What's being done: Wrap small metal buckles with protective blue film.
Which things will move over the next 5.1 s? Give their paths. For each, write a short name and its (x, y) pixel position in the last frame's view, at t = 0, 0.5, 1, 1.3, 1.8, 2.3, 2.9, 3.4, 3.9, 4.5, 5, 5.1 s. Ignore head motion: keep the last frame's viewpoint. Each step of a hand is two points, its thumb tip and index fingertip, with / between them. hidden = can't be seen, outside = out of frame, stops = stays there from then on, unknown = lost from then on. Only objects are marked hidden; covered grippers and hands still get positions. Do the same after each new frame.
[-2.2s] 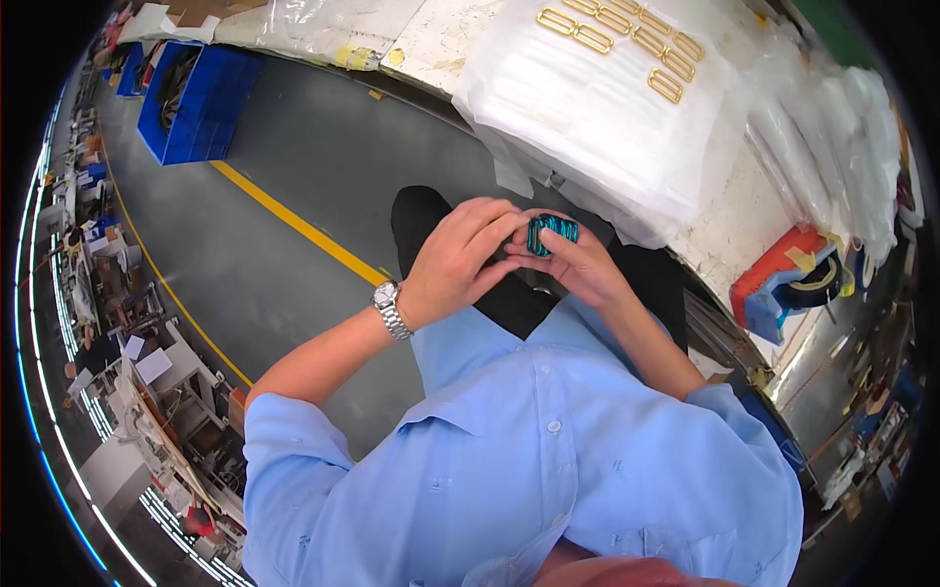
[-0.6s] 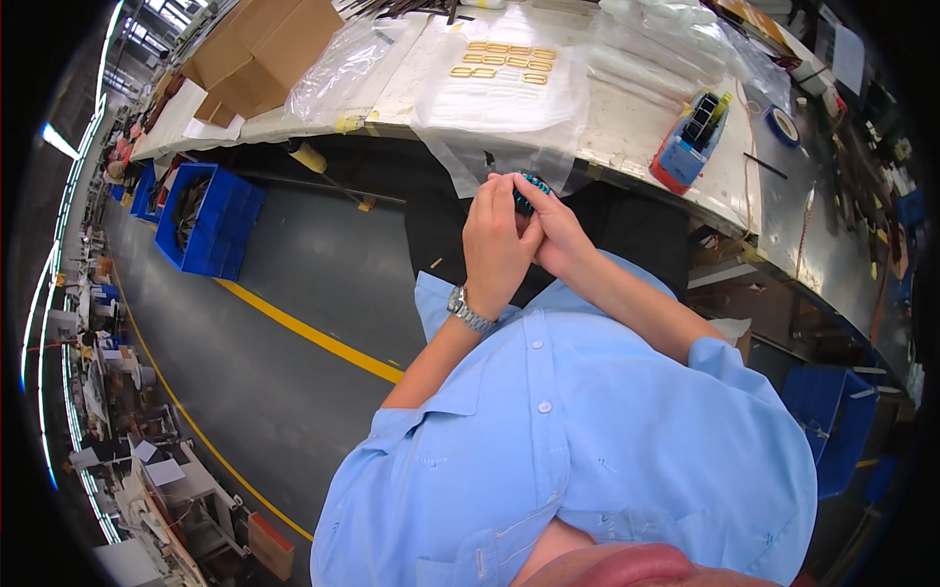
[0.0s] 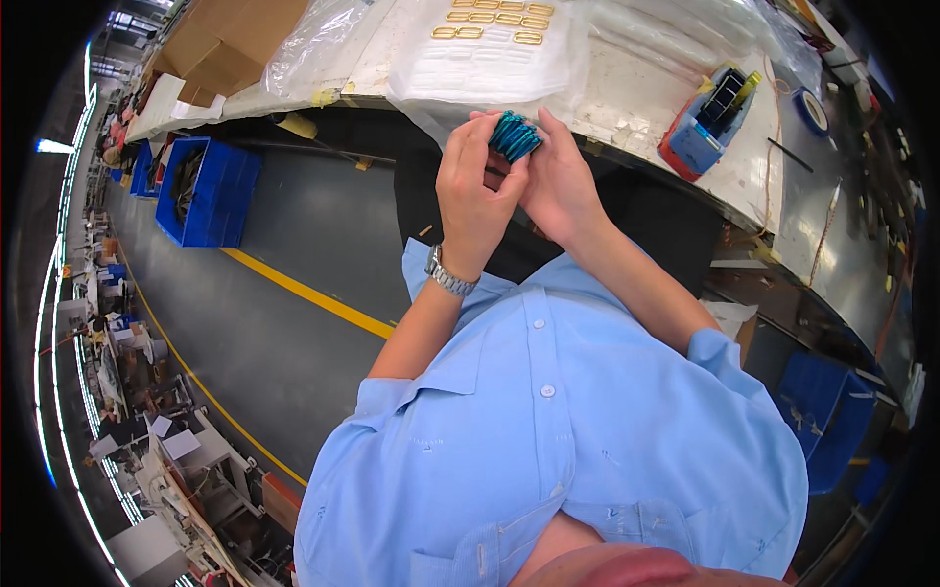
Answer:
stack of blue-wrapped buckles: (514, 136) (526, 132) (508, 134) (509, 136) (519, 142) (511, 141) (409, 119) (265, 140) (277, 80) (283, 113) (299, 59) (307, 69)
clear plastic bag: (316, 47) (316, 47) (316, 47) (316, 47) (316, 47) (316, 47) (316, 47) (316, 47) (253, 62) (290, 56) (281, 53) (272, 72)
left hand: (520, 157)/(501, 116) (528, 153)/(508, 108) (513, 157)/(491, 112) (513, 160)/(493, 113) (520, 170)/(504, 122) (513, 164)/(496, 119) (417, 133)/(391, 99) (264, 146)/(269, 138) (274, 80)/(282, 78) (277, 116)/(287, 113) (303, 57)/(303, 58) (314, 68)/(310, 70)
right hand: (544, 110)/(486, 113) (558, 116)/(501, 101) (536, 114)/(479, 105) (532, 113)/(477, 109) (535, 114)/(489, 113) (522, 116)/(481, 113) (411, 90)/(387, 99) (288, 91)/(258, 63) (290, 27)/(308, 28) (327, 70)/(307, 51) (296, 42)/(308, 36) (292, 57)/(291, 56)

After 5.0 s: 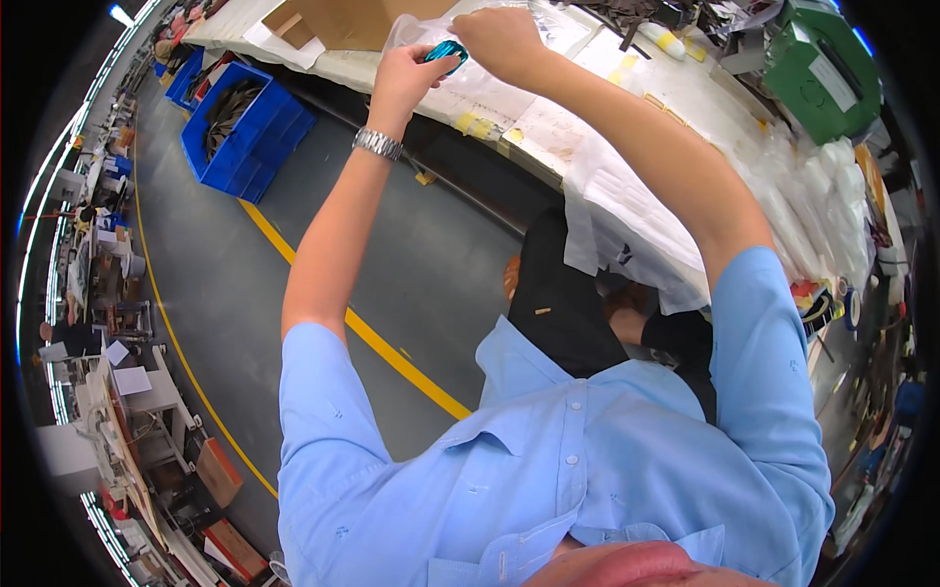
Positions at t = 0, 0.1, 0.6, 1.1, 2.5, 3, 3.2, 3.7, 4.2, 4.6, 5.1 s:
stack of blue-wrapped buckles: (446, 57) (438, 69) (481, 41) (463, 35) (469, 37) (471, 34) (471, 34) (467, 38) (459, 35) (464, 29) (470, 30)
clear plastic bag: (463, 51) (450, 71) (454, 93) (428, 106) (423, 111) (418, 111) (429, 115) (428, 123) (425, 120) (427, 109) (440, 107)
left hand: (455, 59)/(449, 58) (449, 73)/(440, 71) (486, 59)/(476, 52) (464, 41)/(458, 31) (471, 47)/(460, 45) (443, 37)/(455, 42) (471, 52)/(459, 41) (462, 60)/(458, 45) (478, 55)/(473, 47) (468, 53)/(469, 45) (429, 128)/(442, 108)
right hand: (454, 36)/(469, 37) (445, 53)/(442, 50) (436, 123)/(441, 113) (522, 54)/(535, 57) (495, 41)/(497, 32) (497, 44)/(486, 35) (503, 45)/(489, 36) (490, 43)/(483, 41) (499, 48)/(486, 41) (506, 39)/(500, 35) (507, 40)/(513, 33)

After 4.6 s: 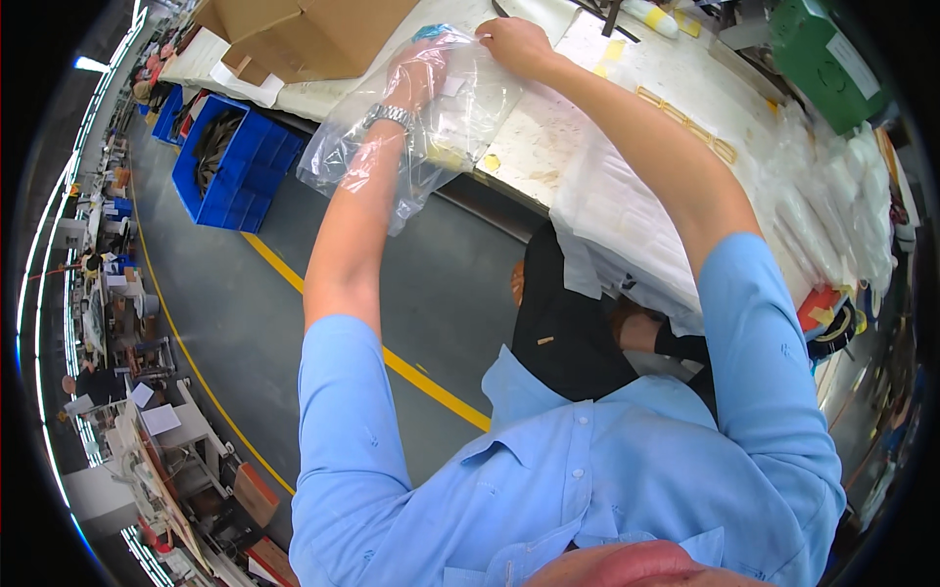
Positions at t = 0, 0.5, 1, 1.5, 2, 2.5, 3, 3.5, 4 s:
gold metal buckle: hidden hidden (712, 192) (712, 192) (712, 192) (712, 192) (708, 184) (699, 159) (804, 326)
left hand: (441, 60)/(442, 49) (405, 157)/(416, 132) (528, 277)/(526, 282) (678, 201)/(670, 193) (666, 201)/(654, 197) (667, 200)/(654, 195) (696, 181)/(694, 173) (693, 155)/(689, 148) (796, 309)/(793, 305)
right hand: (480, 38)/(474, 34) (482, 39)/(488, 29) (588, 182)/(577, 151) (727, 427)/(722, 415) (734, 411)/(728, 401) (788, 414)/(781, 400) (809, 393)/(804, 373) (809, 349)/(794, 345) (802, 339)/(803, 349)

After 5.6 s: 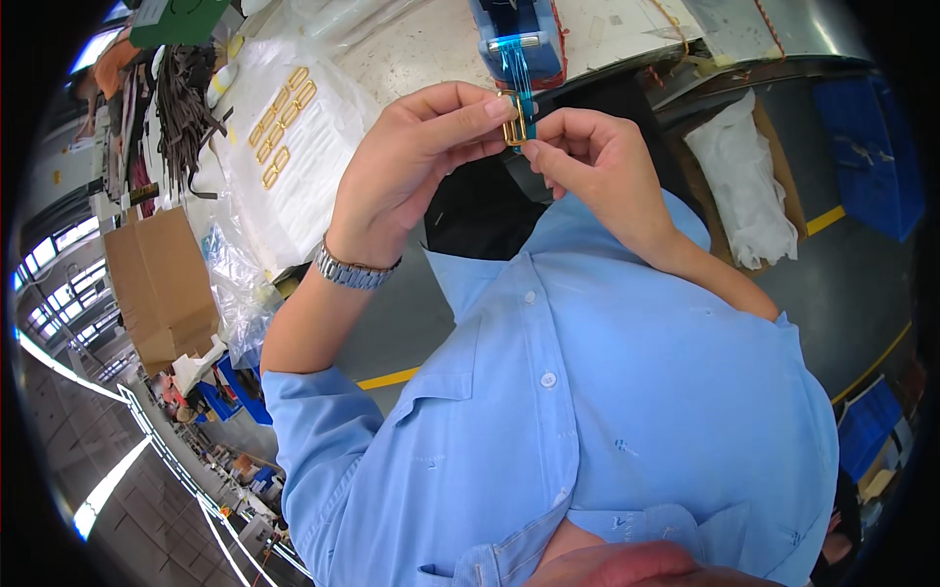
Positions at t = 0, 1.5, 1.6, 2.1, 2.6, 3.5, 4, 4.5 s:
gold metal buckle: (514, 117) (519, 84) (516, 83) (518, 106) (510, 81) (503, 110) (510, 88) (503, 76)
strip of blue film: (517, 73) (511, 55) (510, 55) (512, 64) (507, 53) (503, 63) (503, 56) (500, 53)
left hand: (492, 103)/(504, 110) (520, 125)/(512, 106) (519, 115)/(511, 103) (510, 125)/(510, 114) (513, 83)/(509, 104) (501, 93)/(491, 119) (507, 63)/(481, 95) (507, 120)/(501, 81)
right hand: (526, 148)/(526, 156) (509, 110)/(499, 100) (507, 109)/(501, 102) (520, 134)/(501, 126) (515, 113)/(497, 80) (505, 138)/(495, 112) (502, 110)/(500, 72) (501, 92)/(493, 81)

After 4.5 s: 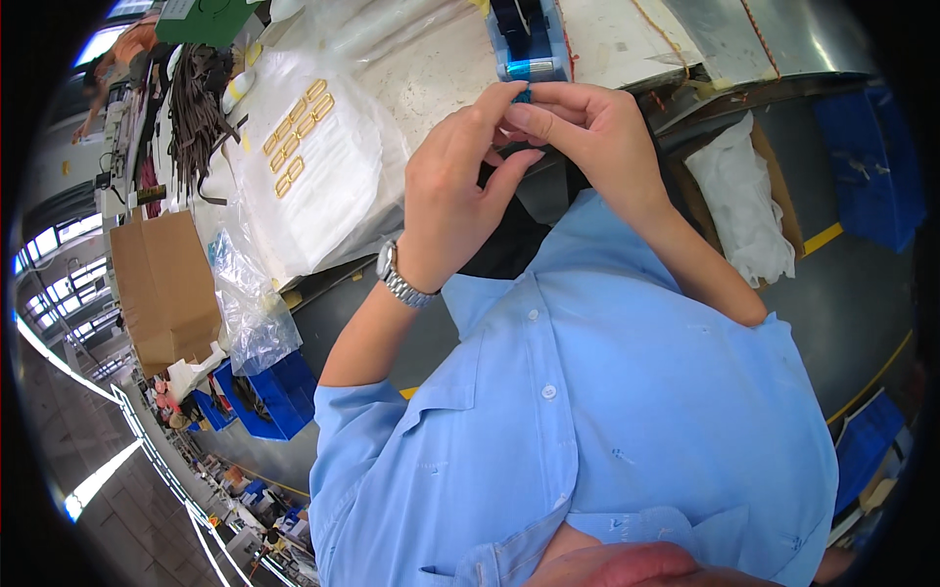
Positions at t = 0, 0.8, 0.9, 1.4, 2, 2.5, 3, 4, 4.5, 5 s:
gold metal buckle: (521, 98) (525, 182) (519, 185) (454, 100) stops
gold metal buckle: (295, 169) (295, 169) (295, 169) (295, 169) (297, 163) (298, 159) (300, 158) (520, 168) (533, 167) (535, 166)
strip of blue film: (520, 76) (523, 64) (523, 64) (523, 64) (523, 64) (523, 64) (526, 58) (534, 125) (541, 125) (532, 117)
left hand: (522, 140)/(519, 103) (520, 194)/(518, 161) (511, 192)/(514, 157) (463, 117)/(446, 94) (300, 149)/(299, 146) (290, 167)/(291, 163) (297, 164)/(294, 163) (491, 162)/(506, 156) (510, 160)/(527, 158) (515, 158)/(531, 156)
right hand: (519, 113)/(510, 102) (536, 170)/(527, 173) (531, 169)/(525, 177) (532, 149)/(511, 153) (608, 119)/(584, 116) (554, 43)/(554, 57) (544, 50)/(548, 53) (554, 184)/(545, 185) (551, 190)/(538, 184) (547, 195)/(540, 189)

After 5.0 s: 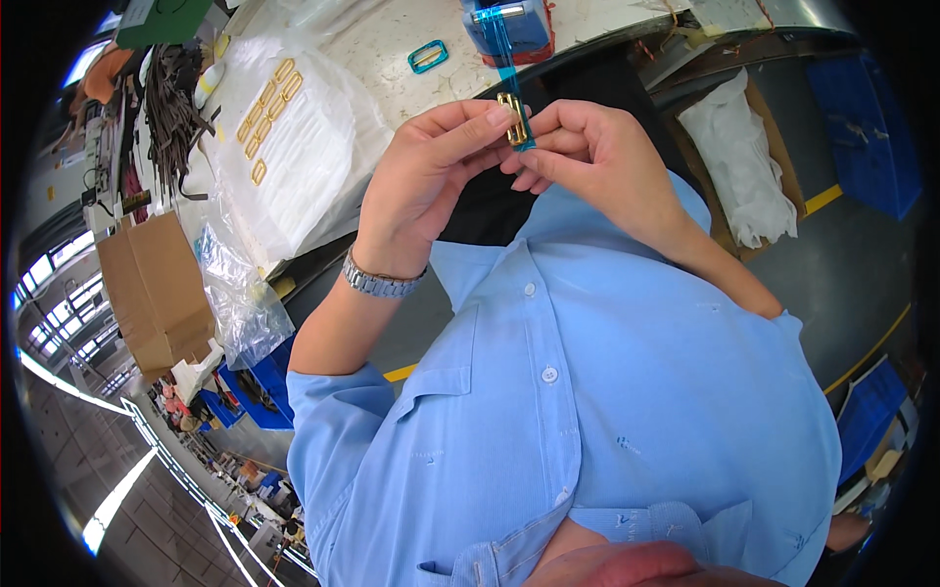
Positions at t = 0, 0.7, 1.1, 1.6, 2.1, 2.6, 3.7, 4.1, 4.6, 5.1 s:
gold metal buckle: (514, 120) (513, 113) (513, 104) (513, 93) (504, 73) (497, 50) (503, 88) (499, 70) (504, 57) hidden
strip of blue film: (505, 66) (505, 53) (500, 46) (496, 42) (495, 34) (490, 24) (492, 36) (490, 28) (494, 24) (486, 19)
left hand: (491, 114)/(510, 111) (482, 102)/(510, 105) (488, 89)/(513, 98) (512, 129)/(509, 104) (500, 93)/(503, 84) (499, 58)/(501, 72) (493, 77)/(490, 107) (492, 58)/(482, 85) (471, 64)/(463, 73) (498, 80)/(501, 40)
right hand: (529, 150)/(522, 145) (521, 148)/(506, 71) (510, 140)/(498, 79) (506, 123)/(490, 93) (512, 104)/(500, 88) (512, 76)/(493, 50) (509, 108)/(498, 107) (500, 96)/(489, 54) (492, 83)/(490, 57) (501, 61)/(489, 58)

